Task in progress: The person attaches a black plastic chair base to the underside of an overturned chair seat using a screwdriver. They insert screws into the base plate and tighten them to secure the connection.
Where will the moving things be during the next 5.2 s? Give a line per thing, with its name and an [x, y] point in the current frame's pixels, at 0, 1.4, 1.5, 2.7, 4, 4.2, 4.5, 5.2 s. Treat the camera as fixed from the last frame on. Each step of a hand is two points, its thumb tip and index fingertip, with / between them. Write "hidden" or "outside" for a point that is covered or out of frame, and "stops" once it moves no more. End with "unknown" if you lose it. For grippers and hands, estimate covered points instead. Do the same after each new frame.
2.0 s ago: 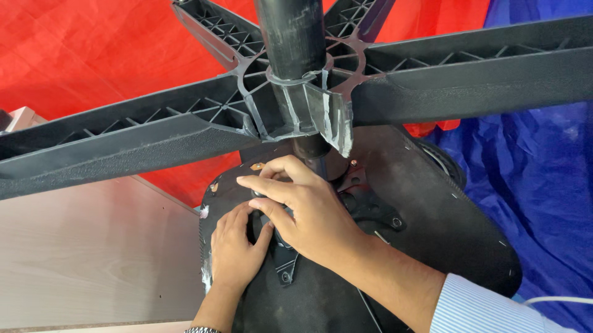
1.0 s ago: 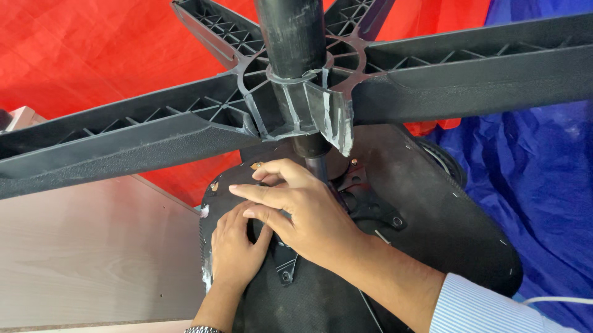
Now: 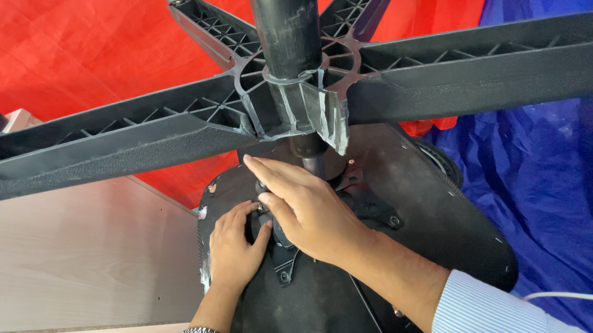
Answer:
black-handled screwdriver: [262, 189] [257, 206] [260, 207] [313, 227] [298, 239] stops
right hand: [262, 193]/[243, 153] [270, 213]/[236, 179] [268, 213]/[236, 188] [340, 244]/[338, 219] [335, 243]/[327, 231] stops

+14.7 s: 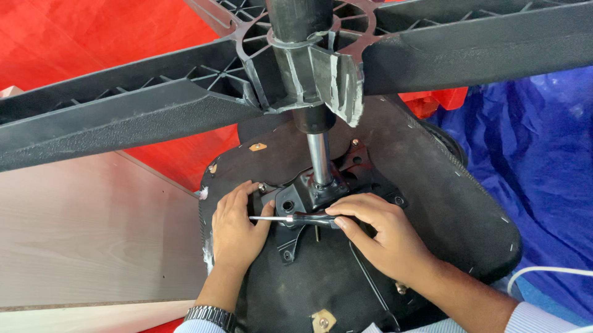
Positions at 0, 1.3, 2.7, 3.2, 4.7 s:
black-handled screwdriver: [301, 218] [302, 219] [306, 219] [309, 196] [276, 189]
right hand: [338, 222]/[329, 211] [338, 221]/[330, 209] [348, 220]/[342, 210] [357, 200]/[355, 189] [274, 192]/[275, 175]

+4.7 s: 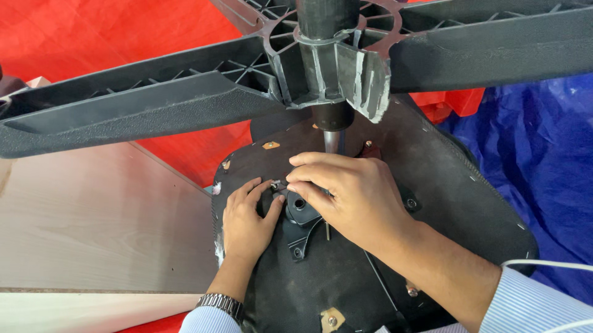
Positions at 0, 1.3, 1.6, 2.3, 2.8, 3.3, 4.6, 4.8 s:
black-handled screwdriver: [295, 184] [277, 164] [274, 169] [279, 168] [277, 168] [267, 163] [269, 167] [269, 173]
right hand: [293, 187]/[294, 171] [271, 170]/[257, 140] [268, 178]/[256, 148] [282, 169]/[269, 144] [281, 169]/[268, 144] [263, 170]/[253, 146] [269, 175]/[256, 149] [268, 176]/[255, 150]

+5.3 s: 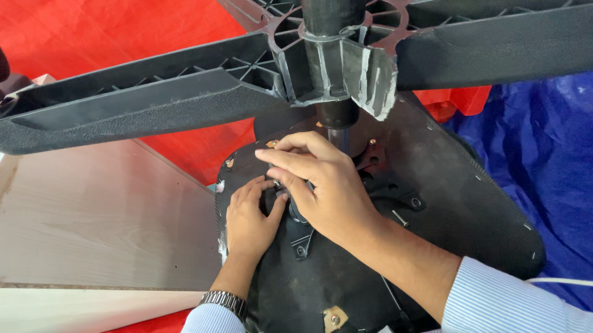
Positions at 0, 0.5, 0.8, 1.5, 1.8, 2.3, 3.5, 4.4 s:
black-handled screwdriver: [274, 170] [274, 164] [280, 167] [343, 202] [344, 215] [340, 220] [344, 216] [345, 216]
left hand: [284, 199]/[270, 184] [284, 199]/[270, 185] [285, 199]/[271, 185] [283, 198]/[274, 183] [273, 186]/[273, 176] [281, 185]/[268, 178] stops
right hand: [275, 172]/[262, 150] [278, 173]/[263, 147] [288, 170]/[273, 147] [379, 213]/[379, 193] [387, 212]/[377, 192] [368, 222]/[367, 198] [371, 217]/[369, 200] [371, 217]/[370, 200]

